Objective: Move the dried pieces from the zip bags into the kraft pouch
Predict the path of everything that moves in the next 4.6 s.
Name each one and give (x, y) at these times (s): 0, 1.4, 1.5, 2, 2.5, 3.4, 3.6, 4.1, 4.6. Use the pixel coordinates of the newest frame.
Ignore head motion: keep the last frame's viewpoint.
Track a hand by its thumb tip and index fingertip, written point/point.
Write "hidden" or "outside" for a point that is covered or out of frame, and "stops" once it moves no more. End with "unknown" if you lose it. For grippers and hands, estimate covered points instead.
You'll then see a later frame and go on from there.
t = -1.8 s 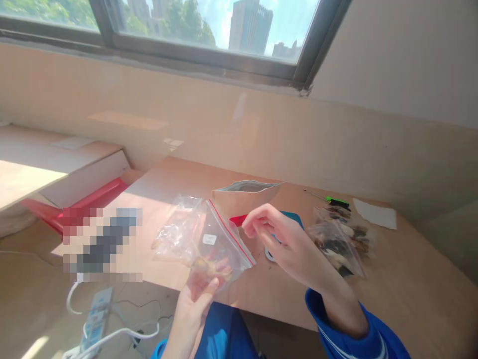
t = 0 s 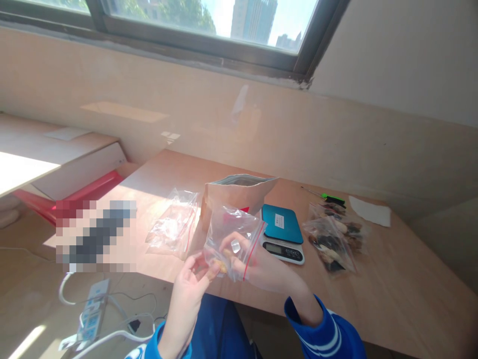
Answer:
clear zip bag with red seal: (233, 242) (172, 237) (173, 235) (176, 229) (175, 230) (175, 226) stops
clear zip bag with red seal: (331, 245) (331, 245) (331, 245) (331, 245) (331, 245) (340, 252) (349, 271) (242, 282) (235, 285)
handful of tan dried pieces: (223, 260) (255, 173) (249, 176) hidden hidden hidden hidden hidden hidden
left hand: (218, 261)/(212, 252) (151, 253)/(145, 242) (157, 251)/(150, 240) (163, 239)/(158, 230) (166, 227)/(168, 213) (189, 247)/(193, 239) (245, 289)/(252, 288) (253, 289)/(253, 305) (243, 296)/(251, 314)
right hand: (225, 260)/(222, 255) (248, 173)/(245, 174) (244, 177)/(238, 178) (253, 197)/(243, 184) (331, 246)/(334, 236) (354, 247)/(351, 252) (345, 262)/(340, 264) (254, 297)/(248, 300) (249, 307)/(250, 313)

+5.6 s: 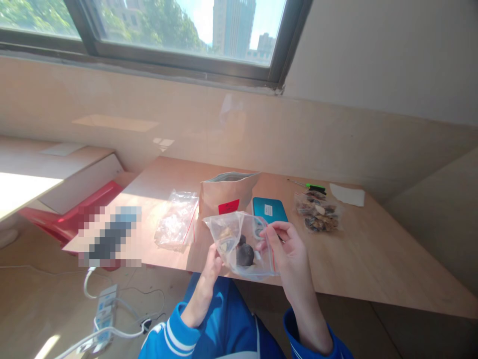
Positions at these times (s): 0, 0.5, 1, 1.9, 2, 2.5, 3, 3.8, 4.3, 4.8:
clear zip bag with red seal: (240, 244) (233, 239) (236, 239) (229, 235) (228, 234) (223, 237) (216, 236) (214, 229) stops
bunch of black and tan dried slices: (243, 252) (234, 252) (234, 246) (240, 238) (242, 238) (247, 167) (229, 175) hidden hidden hidden
dark brown dried pieces: hidden hidden hidden hidden hidden (234, 243) (228, 239) (223, 241) (234, 233) (242, 173)
bunch of pale dried slices: hidden hidden hidden hidden (223, 254) (224, 259) (215, 255) (211, 248) stops
left hand: (218, 256)/(224, 242) (225, 247)/(227, 236) (227, 246)/(230, 246) unknown
right hand: (267, 227)/(269, 230) (243, 241)/(238, 233) (240, 244)/(236, 239) (240, 241)/(235, 232) (243, 237)/(238, 228) (250, 174)/(250, 167) (241, 181)/(233, 179) (235, 247)/(212, 227) (232, 238)/(224, 235) (247, 175)/(242, 171)

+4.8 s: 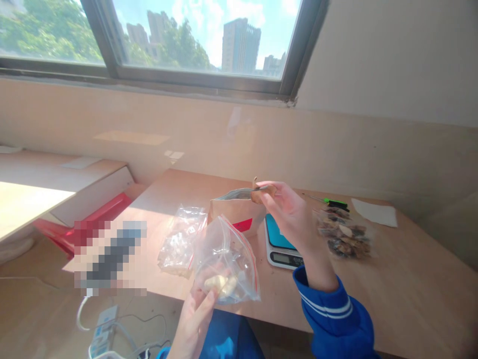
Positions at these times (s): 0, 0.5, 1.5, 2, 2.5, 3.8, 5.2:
clear zip bag with red seal: (226, 263) (226, 259) (236, 262) (229, 258) (222, 255) (231, 270) (211, 267)
dark brown dried pieces: (258, 191) (240, 189) hidden hidden hidden hidden hidden
bunch of pale dried slices: (220, 284) (222, 280) (233, 267) (273, 203) hidden hidden hidden
left hand: (214, 284)/(219, 262) (214, 281)/(220, 263) (230, 281)/(223, 263) unknown
right hand: (263, 194)/(257, 189) (251, 196)/(241, 192) (239, 279)/(223, 262) (271, 213)/(271, 194) (262, 211)/(252, 199) (233, 278)/(224, 269) (238, 249)/(230, 250)

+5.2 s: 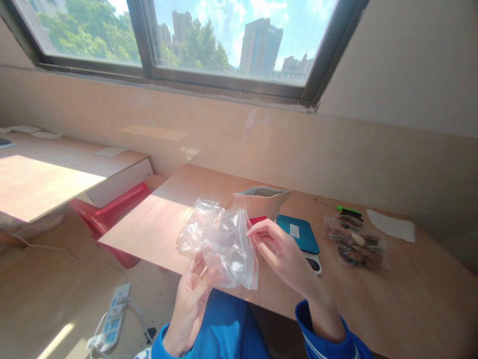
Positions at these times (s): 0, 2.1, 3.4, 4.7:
clear zip bag with red seal: (230, 251) (216, 289) (227, 287) (224, 303)
left hand: (215, 265)/(206, 244) (208, 292)/(208, 272) (221, 294)/(221, 275) (216, 305)/(211, 279)

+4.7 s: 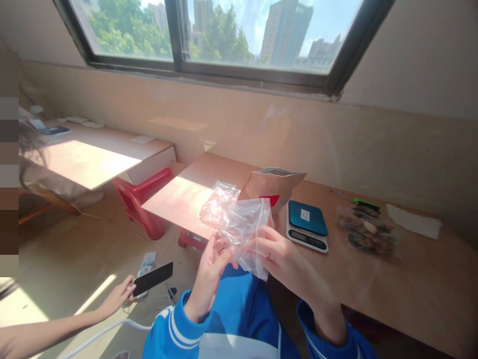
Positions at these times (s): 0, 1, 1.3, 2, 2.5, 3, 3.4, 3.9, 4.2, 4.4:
clear zip bag with red seal: (245, 234) (221, 200) (220, 201) (217, 203) stops
clear zip bag of brown dried slices: (369, 234) (359, 227) (358, 222) (322, 241) (272, 268) (269, 286) (281, 274) (264, 286) (264, 277) (259, 269)
left hand: (236, 246)/(231, 232) (209, 206)/(218, 195) (214, 208)/(222, 202) (278, 263)/(285, 262) (252, 265)/(250, 235) (245, 276)/(247, 246) (261, 271)/(261, 274) (260, 264)/(261, 281) (259, 263)/(261, 279) (261, 263)/(263, 276)
right hand: (251, 248)/(242, 258) (370, 227)/(360, 224) (369, 227)/(363, 222) unknown

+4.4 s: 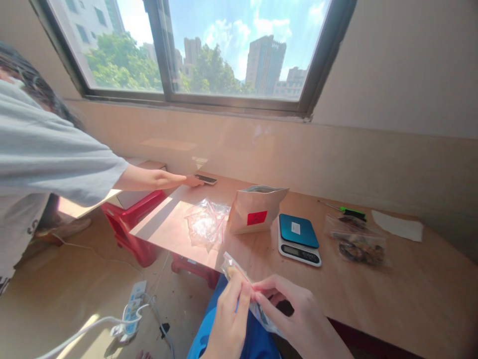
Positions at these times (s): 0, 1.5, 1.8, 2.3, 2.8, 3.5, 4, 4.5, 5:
clear zip bag of brown dried slices: (249, 292) (251, 243) (250, 244) (249, 248) (250, 247) (248, 238) (235, 241) (242, 243) (234, 242)
handful of brown dried slices: hidden (251, 250) (252, 246) (256, 244) (258, 240) (271, 191) (260, 187) (264, 191) (267, 191)
left hand: (250, 285)/(254, 300) (237, 254)/(232, 239) (238, 251)/(234, 238) (237, 250)/(234, 237) (233, 247)/(236, 237) (231, 239)/(235, 229) (223, 242)/(225, 233) (228, 244)/(230, 236) (222, 245)/(224, 235)
right hand: (257, 294)/(253, 298) (263, 233)/(257, 225) (259, 240)/(243, 235) (258, 246)/(250, 240) (257, 246)/(241, 238) (270, 198)/(271, 180) (266, 192)/(254, 184) (271, 196)/(256, 186) (275, 194)/(262, 190)

